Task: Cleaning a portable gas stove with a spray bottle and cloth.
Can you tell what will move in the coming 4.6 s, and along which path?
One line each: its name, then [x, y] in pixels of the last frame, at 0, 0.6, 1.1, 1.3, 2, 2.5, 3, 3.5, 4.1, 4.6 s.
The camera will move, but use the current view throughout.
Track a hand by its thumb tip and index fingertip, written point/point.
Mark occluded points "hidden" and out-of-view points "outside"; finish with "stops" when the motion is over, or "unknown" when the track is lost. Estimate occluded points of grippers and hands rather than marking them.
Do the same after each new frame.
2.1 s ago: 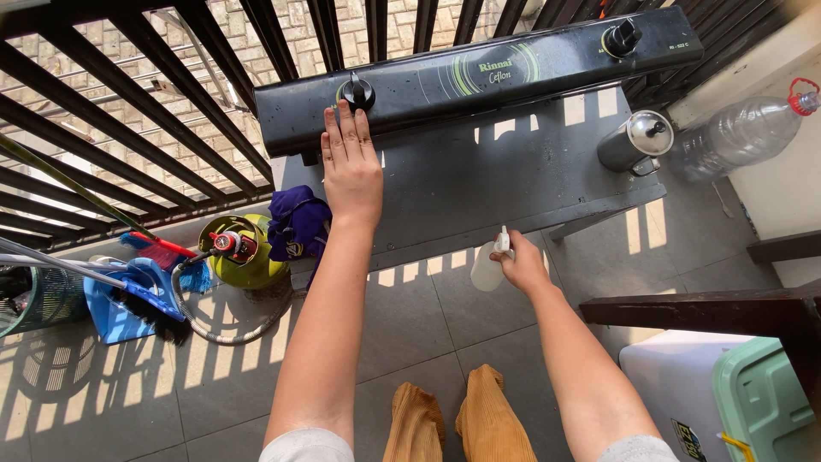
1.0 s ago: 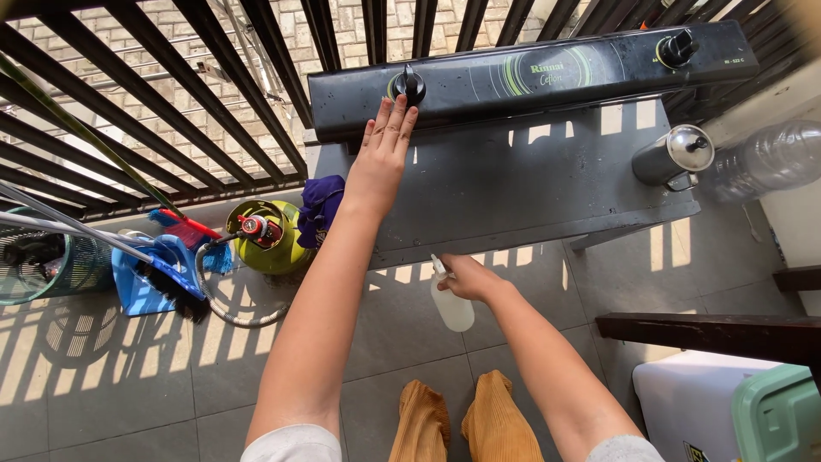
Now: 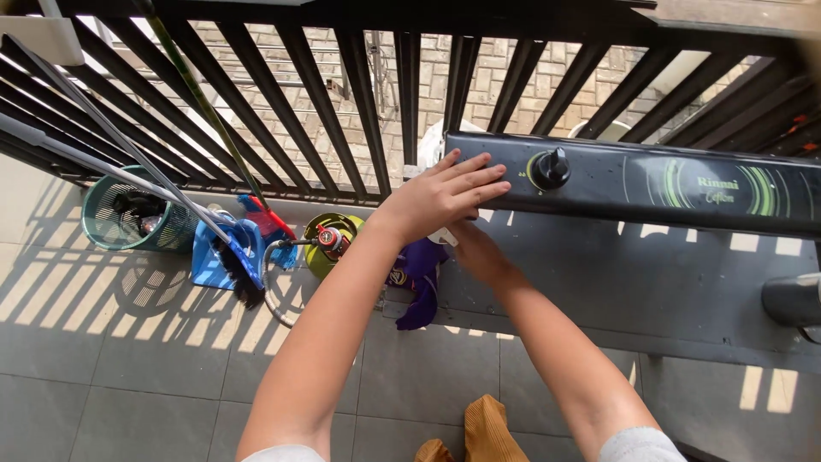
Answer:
black two-burner gas stove: [680, 184] [628, 180] [583, 176] [580, 174] [706, 164] [698, 152] [680, 149] [680, 150] [668, 160] [674, 166]
white spray bottle: [441, 237] [411, 172] [389, 178] [392, 180] [432, 168] hidden hidden hidden hidden hidden
purple cloth: [419, 280] [419, 280] [419, 280] [419, 280] [542, 275] [718, 256] [627, 200] [655, 216] [653, 238] [710, 254]
left hand: [474, 208]/[506, 179] [476, 210]/[510, 181] [480, 211]/[513, 181] [478, 209]/[512, 179] [491, 182]/[506, 146] [554, 167]/[511, 119] [569, 151]/[538, 117] [552, 172]/[534, 133] [554, 174]/[531, 137] [561, 182]/[535, 143]
right hand: [455, 241]/[433, 217] [413, 204]/[419, 175] [406, 206]/[410, 178] [414, 228]/[422, 198] [558, 290]/[560, 265] [679, 269]/[736, 256] [567, 224]/[585, 204] [586, 226]/[600, 216] [605, 274]/[610, 263] [665, 293]/[687, 274]

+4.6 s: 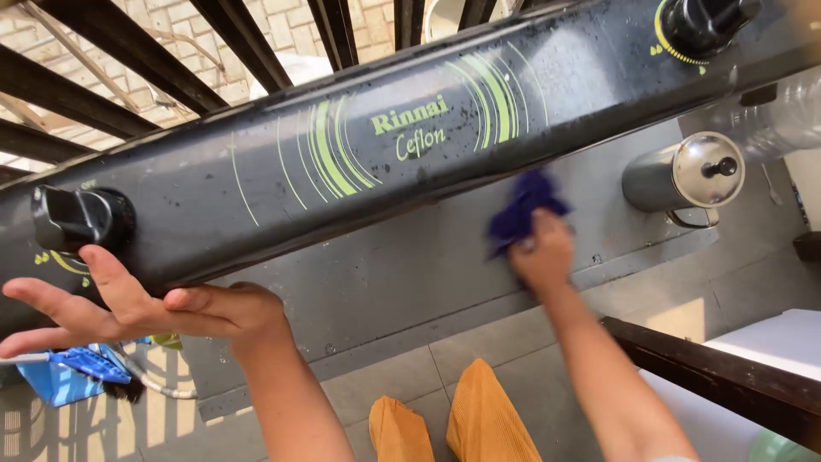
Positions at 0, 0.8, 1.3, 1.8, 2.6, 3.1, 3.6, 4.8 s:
black two-burner gas stove: [391, 144] [376, 131] [388, 125] [326, 132] [312, 137] [311, 152] [346, 149] [351, 138]
purple cloth: [526, 209] [419, 271] [354, 225] [412, 200] [244, 354] [390, 258] [468, 241] [277, 301]
left hand: [165, 299]/[85, 249] [163, 289]/[104, 233] [165, 248]/[164, 219] [114, 259]/[135, 219] [91, 283]/[116, 242] [90, 291]/[100, 258] [91, 289]/[99, 265] [84, 278]/[101, 249]
right hand: [520, 241]/[534, 212] [426, 298]/[430, 271] [346, 197]/[358, 184] [404, 194]/[422, 165] [193, 339]/[198, 288] [391, 278]/[417, 254] [474, 253]/[492, 221] [312, 331]/[296, 303]

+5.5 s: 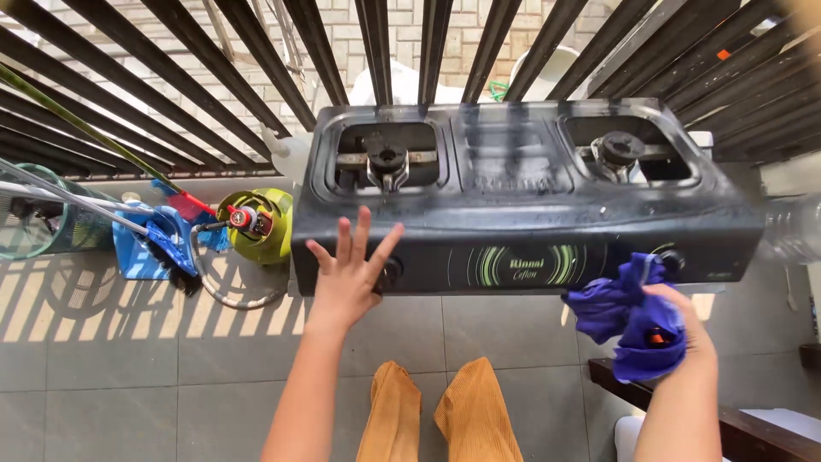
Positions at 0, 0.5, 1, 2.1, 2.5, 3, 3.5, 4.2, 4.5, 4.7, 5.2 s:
black two-burner gas stove: [520, 193] [496, 200] stops
white spray bottle: [290, 154] [290, 154] [290, 154] [263, 251] [217, 214] [74, 146] [158, 246] [295, 287] [294, 304] [293, 310] [276, 270]
purple cloth: [631, 318] [565, 316] [515, 304] [350, 237] [290, 251] [235, 223] [251, 306] [317, 345] [316, 351] [314, 349] [293, 329]
left hand: [372, 283]/[400, 230] [362, 281]/[404, 263] [326, 236]/[272, 216] [258, 231]/[251, 221] [186, 190]/[198, 186] [41, 87]/[91, 96] [179, 206]/[188, 203] [293, 291]/[302, 265] [301, 303]/[311, 279] [299, 309]/[313, 289] [286, 260]/[293, 235]
right hand: [630, 289]/[619, 291] [581, 280]/[577, 295] [521, 275]/[514, 285] [358, 195]/[345, 205] [289, 217]/[286, 227] [225, 189]/[215, 182] [274, 272]/[257, 277] [354, 330]/[334, 333] [353, 335]/[332, 343] [350, 335]/[330, 343] [327, 308]/[308, 313]

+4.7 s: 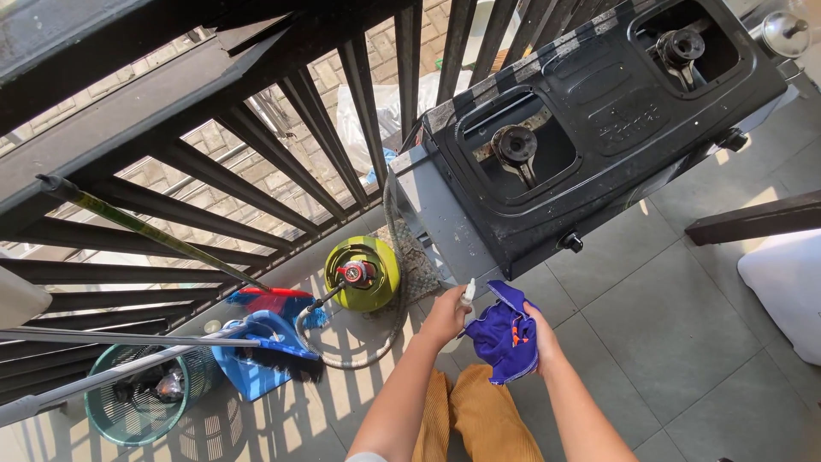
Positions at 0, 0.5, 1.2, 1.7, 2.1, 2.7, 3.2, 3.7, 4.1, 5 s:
white spray bottle: [463, 314] [433, 288] [427, 269] [451, 326] [457, 348] [445, 314] [408, 281] [393, 254] [403, 259] [381, 246]
purple cloth: [504, 334] [486, 325] [484, 317] [501, 326] [514, 332] [507, 324] [458, 258] [418, 204] [416, 195] [382, 186]
left hand: [468, 311]/[468, 288] [436, 275]/[429, 251] [428, 243]/[418, 219] [461, 301]/[458, 277] [473, 325]/[472, 309] [452, 292]/[449, 271] [406, 271]/[393, 247] [392, 251]/[377, 230] [400, 252]/[387, 230] [383, 246]/[369, 226]
right hand: [527, 303]/[513, 321] [506, 289]/[486, 305] [505, 281]/[484, 294] [521, 294]/[499, 302] [538, 304]/[520, 309] [524, 308]/[522, 297] [451, 270]/[468, 240] [426, 227]/[411, 211] [415, 212]/[410, 189] [392, 195]/[380, 182]

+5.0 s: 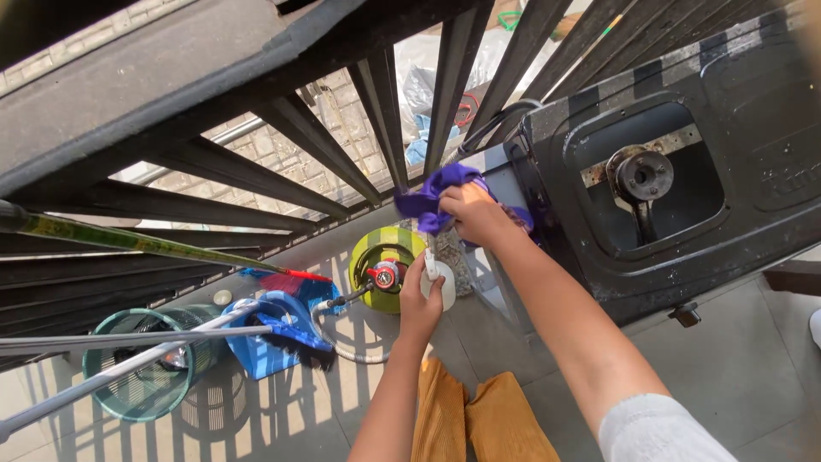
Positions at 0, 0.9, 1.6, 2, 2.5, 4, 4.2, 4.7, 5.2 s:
white spray bottle: [439, 282] [460, 303] [640, 423] outside outside outside outside outside outside
purple cloth: [449, 199] [482, 205] [673, 387] outside outside outside outside outside outside
left hand: [440, 279]/[426, 251] [465, 311]/[454, 280] [638, 435]/[646, 379] outside outside outside outside outside outside
right hand: [459, 212]/[448, 194] [497, 228]/[480, 197] [688, 406]/[713, 386] outside outside outside outside outside outside

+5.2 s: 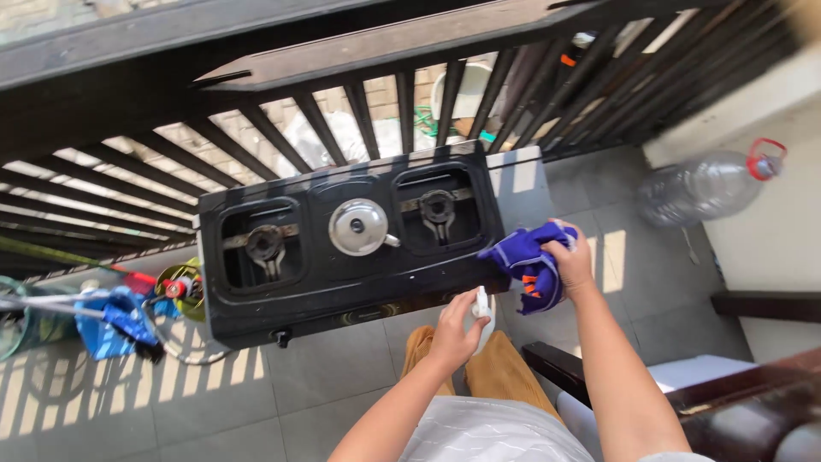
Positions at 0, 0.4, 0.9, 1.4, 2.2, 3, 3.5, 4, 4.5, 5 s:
white spray bottle: [481, 321] [550, 320] [555, 302] [558, 288] [557, 268] [559, 250] [567, 249] [548, 287] [550, 313] [570, 320]
purple cloth: [530, 264] [638, 281] [644, 281] [630, 267] [618, 262] [621, 261] [629, 261] [616, 263] [615, 262] [630, 266]
left hand: [485, 320]/[479, 291] [557, 288]/[543, 268] [560, 277]/[546, 257] [559, 266]/[545, 254] [556, 248]/[539, 230] [561, 221]/[547, 209] [565, 221]/[549, 209] [540, 262]/[521, 249] [551, 289]/[539, 277] [579, 297]/[570, 283]
right hand: [545, 244]/[552, 222] [659, 262]/[668, 257] [663, 262]/[668, 258] [646, 248]/[652, 242] [632, 242]/[638, 236] [637, 240]/[642, 234] [644, 240]/[651, 234] [629, 244]/[634, 236] [627, 243]/[633, 234] [642, 248]/[648, 241]

